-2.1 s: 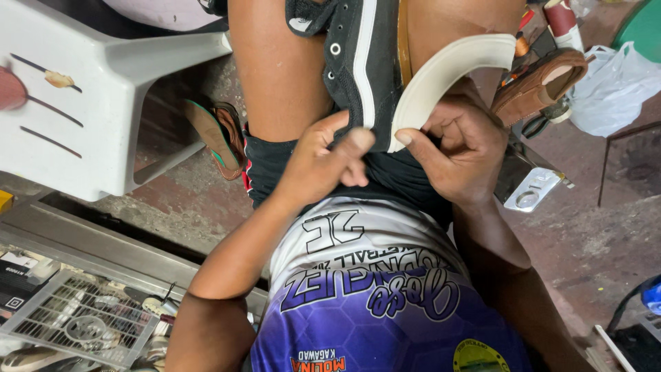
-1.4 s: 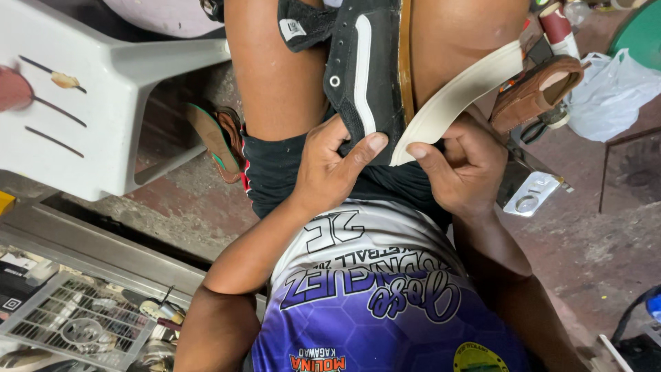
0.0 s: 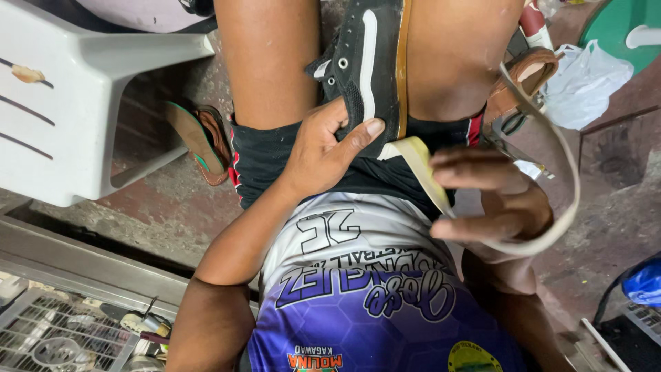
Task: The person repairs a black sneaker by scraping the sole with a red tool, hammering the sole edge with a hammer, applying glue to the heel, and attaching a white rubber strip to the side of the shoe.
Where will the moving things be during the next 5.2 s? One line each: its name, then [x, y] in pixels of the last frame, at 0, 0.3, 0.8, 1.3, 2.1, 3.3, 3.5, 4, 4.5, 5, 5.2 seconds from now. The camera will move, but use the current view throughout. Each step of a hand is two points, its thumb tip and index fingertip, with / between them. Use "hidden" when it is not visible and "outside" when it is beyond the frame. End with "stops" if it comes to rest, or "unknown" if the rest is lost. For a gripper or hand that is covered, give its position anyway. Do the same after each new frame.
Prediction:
black sneaker with white stripe: [374, 70] [376, 72] [371, 72] [373, 73] [366, 74] [369, 80] [371, 80] [380, 84] [362, 61] outside outside
white rubber strip: [537, 244] [475, 147] [464, 127] [465, 120] [453, 100] [462, 113] [457, 121] [464, 107] [500, 203] [387, 239] [375, 212]
left hand: [377, 126]/[381, 116] [378, 128]/[379, 122] [378, 131]/[379, 124] [381, 130]/[383, 124] [379, 130]/[381, 122] [386, 162]/[380, 140] [387, 163]/[383, 139] [383, 176]/[381, 154] [378, 145]/[371, 120] [384, 67]/[372, 30] [358, 44]/outside
right hand: [424, 246]/[431, 218] [407, 182]/[437, 141] [403, 152]/[419, 137] [407, 143]/[424, 129] [400, 136]/[422, 132] [435, 143]/[457, 118] [492, 145]/[466, 122] [538, 82]/[499, 76] [650, 269]/[653, 256] [389, 243]/[373, 240] [387, 225]/[400, 211]

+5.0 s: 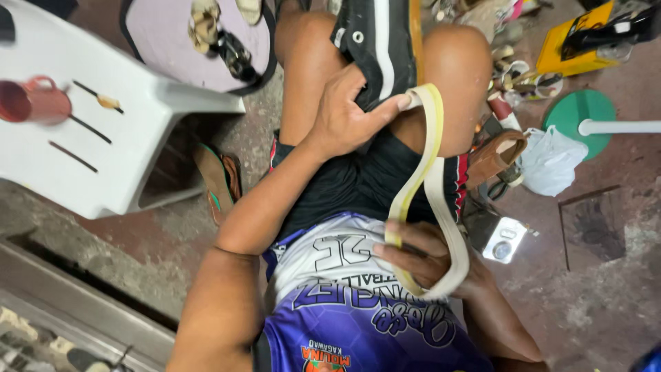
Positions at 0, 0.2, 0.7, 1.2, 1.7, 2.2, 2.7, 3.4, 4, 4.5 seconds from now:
black sneaker with white stripe: [384, 41] [356, 7] [384, 63] [392, 102] [374, 116] [380, 118] [380, 122] [378, 123] [379, 127] [380, 129]
white rubber strip: [398, 243] [389, 215] [536, 170] [449, 129] [427, 108] [453, 128] [452, 128] [446, 132] [449, 137] [444, 138]
left hand: [402, 102]/[395, 76] [387, 81]/[379, 50] [360, 151]/[368, 116] [358, 186]/[366, 158] [375, 186]/[373, 162] [387, 184]/[383, 166] [389, 186]/[385, 167] [389, 185]/[385, 167] [390, 189]/[387, 172] [379, 169]/[383, 162]
right hand: [396, 257]/[384, 248] [396, 238]/[409, 221] [628, 191]/[630, 162] [536, 94]/[496, 94] [397, 181]/[406, 151] [402, 189]/[417, 168] [405, 182]/[424, 166] [402, 174]/[416, 165] [401, 177]/[415, 168] [401, 185]/[415, 167]

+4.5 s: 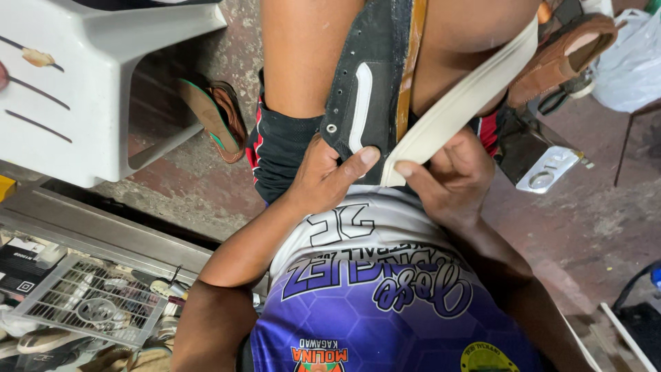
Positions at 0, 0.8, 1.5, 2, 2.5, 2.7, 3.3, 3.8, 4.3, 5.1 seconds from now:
white rubber strip: [467, 97] [468, 94] [463, 100] [458, 94] [466, 103] [467, 106] [464, 106] [459, 103] [454, 88] [461, 106]
left hand: [372, 151]/[380, 136] [366, 149]/[377, 138] [373, 154]/[380, 144] [371, 158]/[377, 146] [360, 159]/[370, 145] [359, 161]/[370, 144] [359, 164]/[369, 150] [369, 164]/[367, 154] [368, 157]/[369, 142] [370, 159]/[369, 151]
right hand: [404, 164]/[422, 141] [401, 146]/[416, 131] [397, 148]/[412, 141] [417, 142]/[427, 116] [394, 148]/[422, 122] [394, 144]/[416, 124] [388, 143]/[407, 120] [392, 142]/[412, 123] [390, 143]/[406, 119] [389, 136]/[405, 121]

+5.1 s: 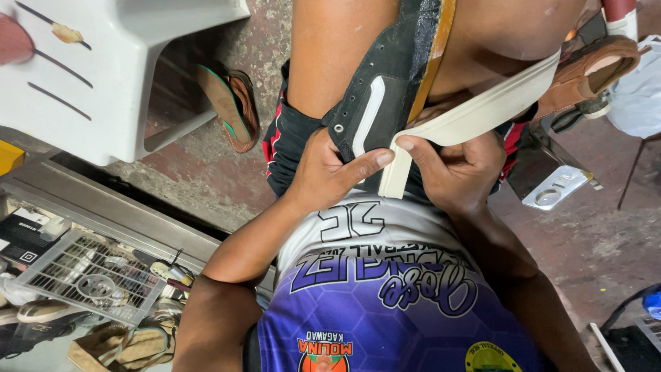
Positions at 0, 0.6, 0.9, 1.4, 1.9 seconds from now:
black sneaker with white stripe: [390, 91] [389, 93] [389, 95] [381, 98] [365, 83]
white rubber strip: [481, 112] [488, 111] [478, 106] [459, 100] [437, 68]
left hand: [388, 157]/[386, 150] [386, 155]/[388, 142] [386, 157]/[385, 142] [383, 149]/[384, 135] [373, 133]/[377, 110]
right hand: [407, 136]/[424, 122] [402, 156]/[425, 125] [404, 147]/[424, 115] [401, 175]/[434, 113] [381, 209]/[423, 140]

